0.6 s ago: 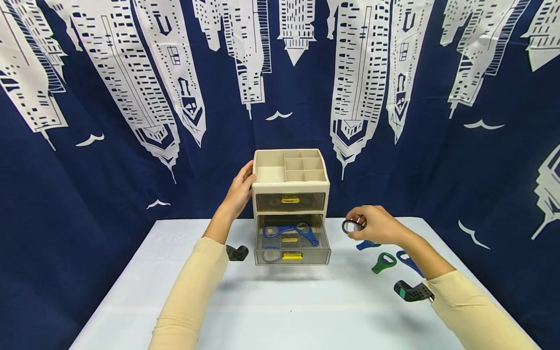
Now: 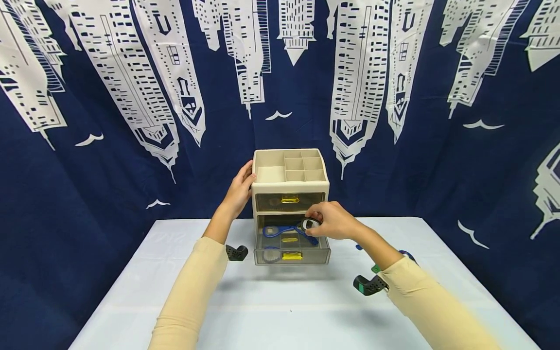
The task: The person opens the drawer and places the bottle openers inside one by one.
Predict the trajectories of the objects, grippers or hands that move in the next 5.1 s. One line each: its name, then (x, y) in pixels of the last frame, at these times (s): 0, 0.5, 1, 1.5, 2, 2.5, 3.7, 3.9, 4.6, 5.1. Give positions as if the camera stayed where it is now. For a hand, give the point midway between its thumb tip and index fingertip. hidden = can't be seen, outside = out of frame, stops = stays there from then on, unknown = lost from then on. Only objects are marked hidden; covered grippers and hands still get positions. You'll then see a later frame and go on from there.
black bottle opener: (312, 225) (295, 241) (294, 244) (294, 244) (294, 244) (294, 244) hidden hidden hidden hidden
translucent drawer with yellow handle: (292, 248) (292, 248) (292, 248) (292, 248) (292, 248) (292, 248) (291, 237) (290, 235) stops
right hand: (313, 226) (296, 224) (299, 228) (297, 254) (291, 272) (296, 258) (294, 243) (294, 241) (295, 237) (295, 234)

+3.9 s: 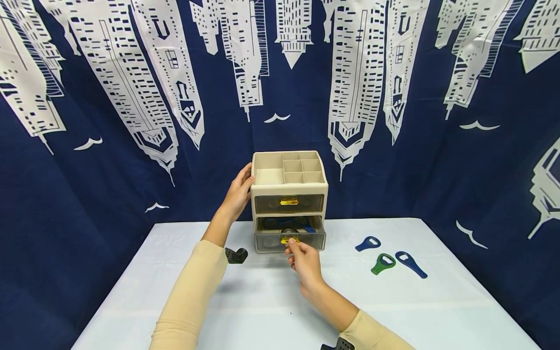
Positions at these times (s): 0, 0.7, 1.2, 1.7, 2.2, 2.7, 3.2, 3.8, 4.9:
translucent drawer with yellow handle: (290, 237) (290, 235) (290, 233) (289, 230) (290, 228) stops
right hand: (293, 243) (294, 239) (294, 236) (294, 233) (293, 229) (293, 226) (292, 229) (293, 245) (295, 246)

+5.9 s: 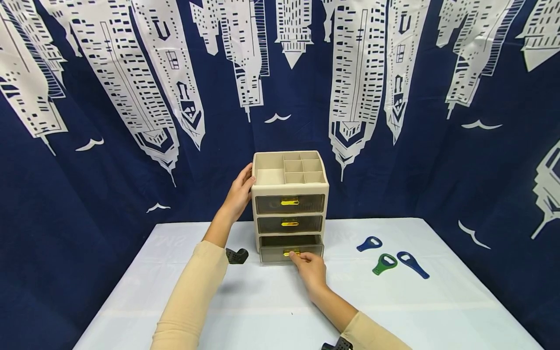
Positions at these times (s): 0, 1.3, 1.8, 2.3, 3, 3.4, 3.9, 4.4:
translucent drawer with yellow handle: (291, 251) (291, 258) (291, 261) stops
right hand: (298, 256) (298, 268) (297, 273) (298, 278) (299, 288) (303, 271) (319, 242) (344, 228)

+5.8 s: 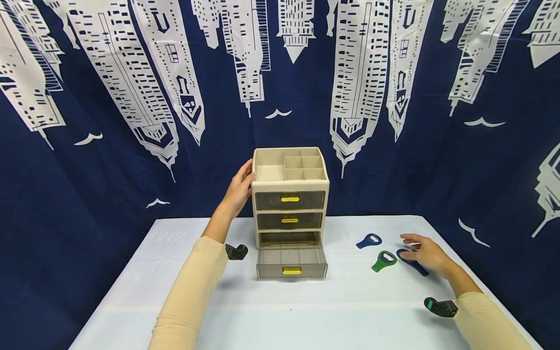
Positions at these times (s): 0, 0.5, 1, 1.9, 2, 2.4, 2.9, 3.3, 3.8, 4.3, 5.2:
long blue bottle opener: (412, 262) (412, 257) (410, 253) (378, 229) (375, 228) (359, 232) (329, 237) (300, 245) (278, 242) stops
right hand: (407, 246) (408, 254) (406, 248) (375, 230) (374, 229) (358, 232) (327, 239) (298, 247) (278, 241) (286, 241) (319, 238)

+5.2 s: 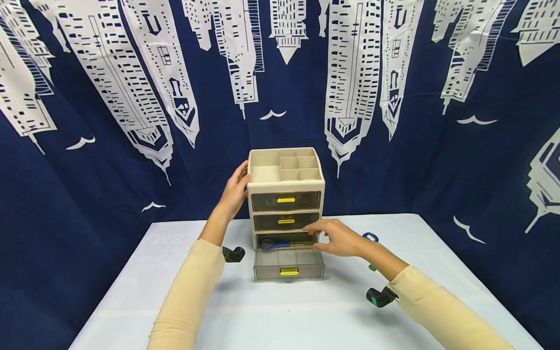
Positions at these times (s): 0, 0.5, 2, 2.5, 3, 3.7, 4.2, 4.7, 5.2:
green bottle opener: (374, 266) (374, 266) (377, 257) (373, 255) (364, 244) (338, 241) (308, 244) (283, 249) (277, 260)
right hand: (315, 238) (344, 238) (384, 259) (383, 258) (373, 247) (348, 243) (318, 245) (292, 249) (282, 247)

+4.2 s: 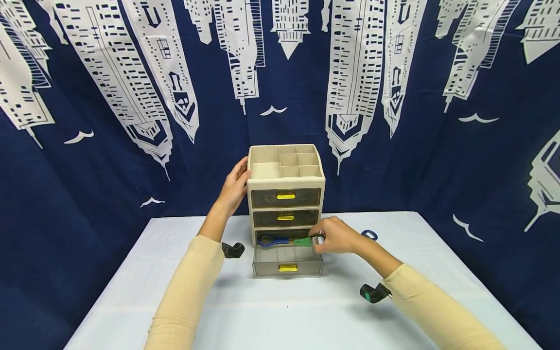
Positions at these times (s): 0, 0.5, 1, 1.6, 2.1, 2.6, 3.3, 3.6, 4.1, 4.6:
green bottle opener: (308, 241) (283, 246) (276, 257) stops
right hand: (318, 242) (292, 246) (282, 244) (294, 240) (307, 235) (330, 230) (357, 230) (365, 231) (370, 239) (370, 242)

